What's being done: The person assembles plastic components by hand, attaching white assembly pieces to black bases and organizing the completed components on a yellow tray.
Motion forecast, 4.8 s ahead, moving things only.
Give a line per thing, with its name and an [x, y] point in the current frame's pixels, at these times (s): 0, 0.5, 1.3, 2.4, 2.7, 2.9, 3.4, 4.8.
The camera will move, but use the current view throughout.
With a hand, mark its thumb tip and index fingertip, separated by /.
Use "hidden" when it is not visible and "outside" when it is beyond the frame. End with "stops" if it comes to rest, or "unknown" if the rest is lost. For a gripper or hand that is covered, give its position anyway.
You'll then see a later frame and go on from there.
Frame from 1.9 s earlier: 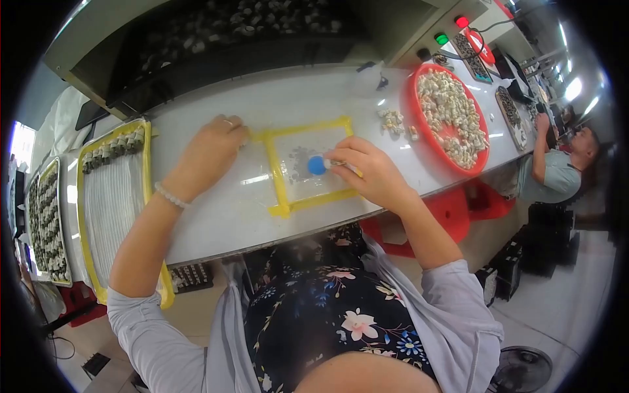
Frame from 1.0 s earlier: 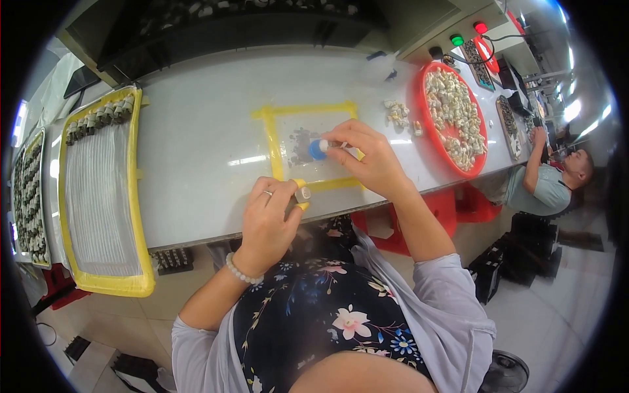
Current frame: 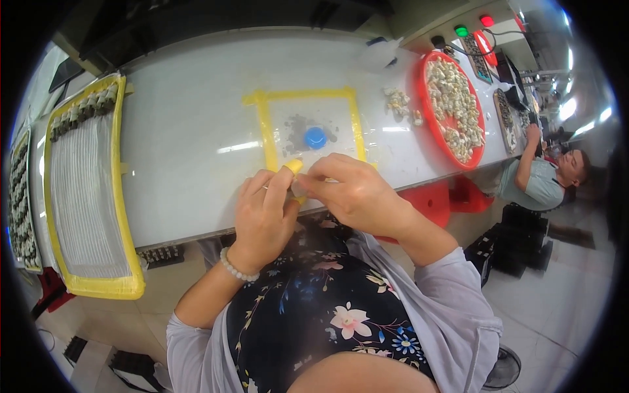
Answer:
black base with white collar: [296, 189] [293, 187] [143, 188] hidden hidden hidden hidden hidden
white and gold assembly piece: [306, 186] [304, 183] [148, 172] hidden hidden hidden hidden hidden
white and gold assembly piece: hidden hidden [381, 146] [361, 141] [363, 140] [355, 142] [355, 141] [353, 133]
left hand: [289, 198]/[294, 165] [292, 196]/[283, 160] [155, 200]/[136, 177] outside [265, 1]/outside [245, 1]/outside outside outside
right hand: [312, 193]/[302, 181] [388, 134]/[388, 118] [381, 155]/[382, 142] [367, 150]/[367, 136] [368, 152]/[368, 137] [359, 150]/[361, 136] [358, 152]/[359, 138] [350, 148]/[355, 132]

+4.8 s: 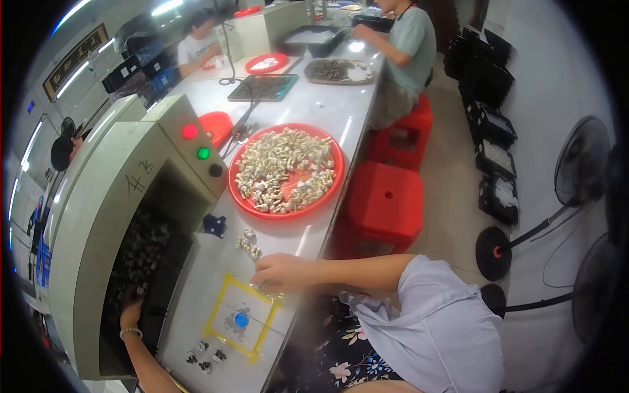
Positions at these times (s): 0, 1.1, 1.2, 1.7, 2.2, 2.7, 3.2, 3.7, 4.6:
black base with white collar: hidden hidden [147, 334] [248, 385] [249, 354] [245, 352] [255, 356] [262, 353] [270, 346]
white and gold assembly piece: [257, 283] [253, 284] [252, 287] [263, 286] [263, 283] [255, 296] [239, 320] [238, 320] [258, 342]
left hand: [140, 291]/[138, 288] [130, 315]/[123, 307] [148, 336]/[142, 328] [238, 386]/[237, 373] [234, 359]/[232, 343] [238, 362]/[237, 347] [255, 364]/[245, 354] [267, 359]/[251, 353] [276, 355]/[262, 352]
right hand: [267, 289]/[257, 282] [263, 291]/[252, 283] [261, 294]/[249, 286] [266, 290]/[259, 285] [271, 284]/[260, 278] [264, 296]/[253, 292] [249, 316]/[240, 315] [250, 314]/[243, 314] [268, 338]/[254, 339]

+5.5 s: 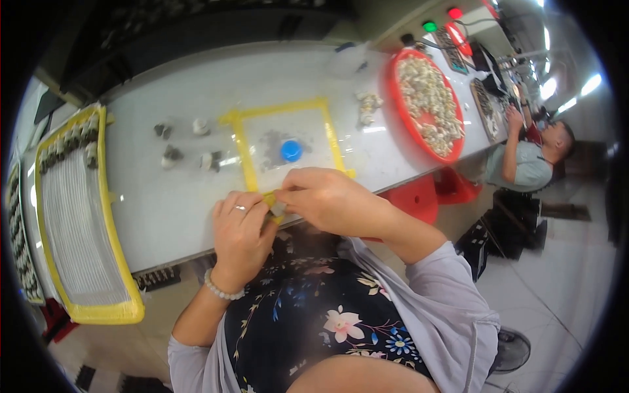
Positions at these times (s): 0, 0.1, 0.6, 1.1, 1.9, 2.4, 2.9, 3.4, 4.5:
black base with white collar: [276, 209] [274, 208] [239, 218] [79, 170] [91, 159] [87, 162] stops
white and gold assembly piece: [282, 203] [281, 203] [257, 203] [85, 154] [97, 129] [90, 141] [83, 153] stops
black base with white collar: [171, 156] [171, 156] [171, 156] [171, 156] [171, 156] [171, 156] [175, 162] [208, 207] [206, 211]
white and gold assembly piece: hidden hidden [376, 112] [369, 124] [361, 125] [357, 128] [330, 140] [295, 147] [302, 145]
left hand: [270, 221]/[268, 208] [271, 219]/[267, 204] [239, 228]/[225, 211] [84, 175]/[74, 167] [102, 161]/[90, 133] [80, 144]/[78, 120] [175, 165]/[178, 146] [207, 221]/[204, 201] [208, 225]/[204, 200]
right hand: [292, 209]/[281, 198] [292, 207]/[282, 195] [371, 121]/[371, 110] [369, 129]/[363, 115] [358, 131]/[359, 119] [356, 135]/[358, 122] [334, 146]/[334, 130] [303, 154]/[297, 143] [305, 154]/[301, 139]

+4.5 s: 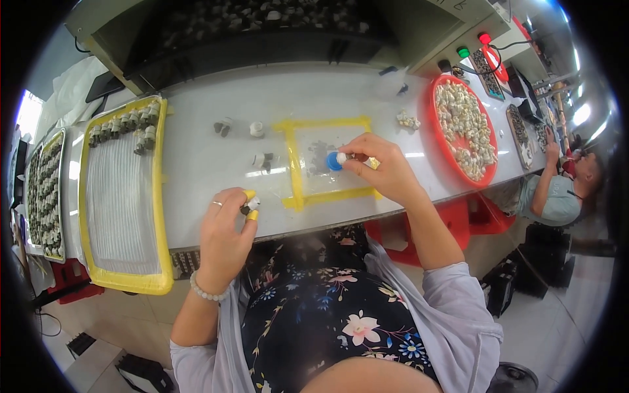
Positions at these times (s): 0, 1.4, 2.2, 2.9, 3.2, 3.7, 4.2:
black base with white collar: [251, 205] [312, 211] [316, 209] [312, 213] [313, 211] [110, 205] [132, 150]
white and gold assembly piece: [343, 157] [318, 208] [323, 209] [318, 211] [324, 209] [114, 192] [135, 139]
white and gold assembly piece: hidden hidden hidden hidden hidden [415, 149] [402, 159]
left hand: [250, 219]/[249, 196] [311, 221]/[310, 194] [312, 223]/[314, 195] [312, 223]/[314, 198] [304, 223]/[310, 200] [124, 199]/[112, 182] [136, 161]/[129, 138]
right hand: [345, 166]/[342, 152] [331, 218]/[321, 206] [338, 220]/[330, 206] [331, 218]/[324, 205] [414, 134]/[415, 122] [417, 151]/[418, 138] [403, 167]/[404, 152]

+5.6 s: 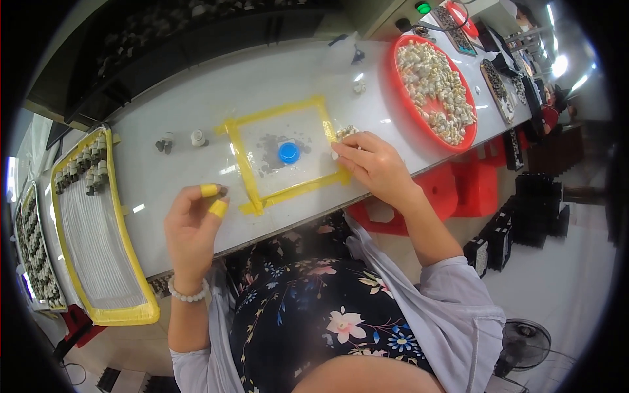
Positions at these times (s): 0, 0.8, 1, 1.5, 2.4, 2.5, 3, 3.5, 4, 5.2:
black base with white collar: [220, 193] [269, 217] [268, 216] [283, 211] [280, 206] [279, 207] [280, 205] [267, 218] [76, 210] [84, 191]
white and gold assembly piece: [336, 154] [291, 152] [293, 151] [295, 149] [289, 201] [289, 203] [285, 201] [280, 209] [77, 197] [83, 180]
black base with white collar: [164, 144] [164, 144] [164, 144] [164, 144] [164, 144] [164, 144] [164, 144] [164, 144] [164, 144] [206, 201]
white and gold assembly piece: [346, 132] [346, 132] [346, 132] [346, 132] [346, 132] [346, 132] [346, 132] [346, 132] [360, 131] [295, 150]
left hand: [220, 206]/[212, 184] [272, 223]/[267, 214] [267, 225]/[264, 216] [277, 221]/[277, 201] [275, 220]/[272, 203] [276, 219]/[272, 202] [276, 217]/[275, 199] [261, 225]/[259, 206] [82, 209]/[74, 201] [198, 205]/[208, 182]
right hand: [340, 163]/[336, 146] [302, 157]/[294, 147] [300, 157]/[297, 149] [303, 155]/[296, 143] [302, 205]/[286, 192] [301, 207]/[286, 195] [299, 211]/[287, 200] [323, 168]/[319, 154] [355, 137]/[350, 116] [308, 152]/[295, 142]

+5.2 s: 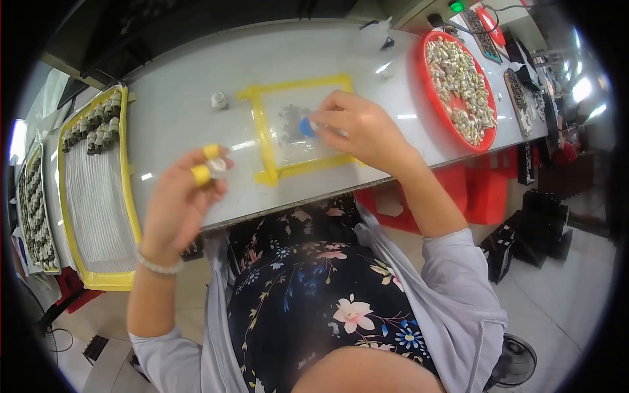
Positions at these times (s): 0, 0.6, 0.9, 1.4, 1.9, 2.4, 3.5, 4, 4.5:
black base with white collar: [216, 167] [279, 191] [295, 190] [298, 181] [295, 180] [296, 179] [68, 184] [77, 163] [80, 166]
white and gold assembly piece: [314, 125] [307, 126] [312, 121] [311, 122] [304, 177] [298, 176] [70, 169] [79, 153] [78, 156]
white and gold assembly piece: [386, 73] [386, 73] [386, 73] [386, 73] [386, 73] [386, 73] hidden [387, 100] [358, 121]
left hand: [207, 172]/[219, 150] [283, 198]/[276, 181] [291, 202]/[292, 181] [293, 196]/[287, 174] [296, 194]/[292, 175] [295, 193]/[293, 171] [83, 177]/[72, 173] [86, 167]/[77, 152] [214, 113]/[210, 93]
right hand: [327, 129]/[315, 118] [318, 131]/[311, 121] [321, 127]/[312, 112] [323, 128]/[313, 113] [322, 181]/[305, 165] [318, 183]/[304, 171] [387, 94]/[385, 81] [378, 118]/[380, 103] [364, 129]/[358, 109]

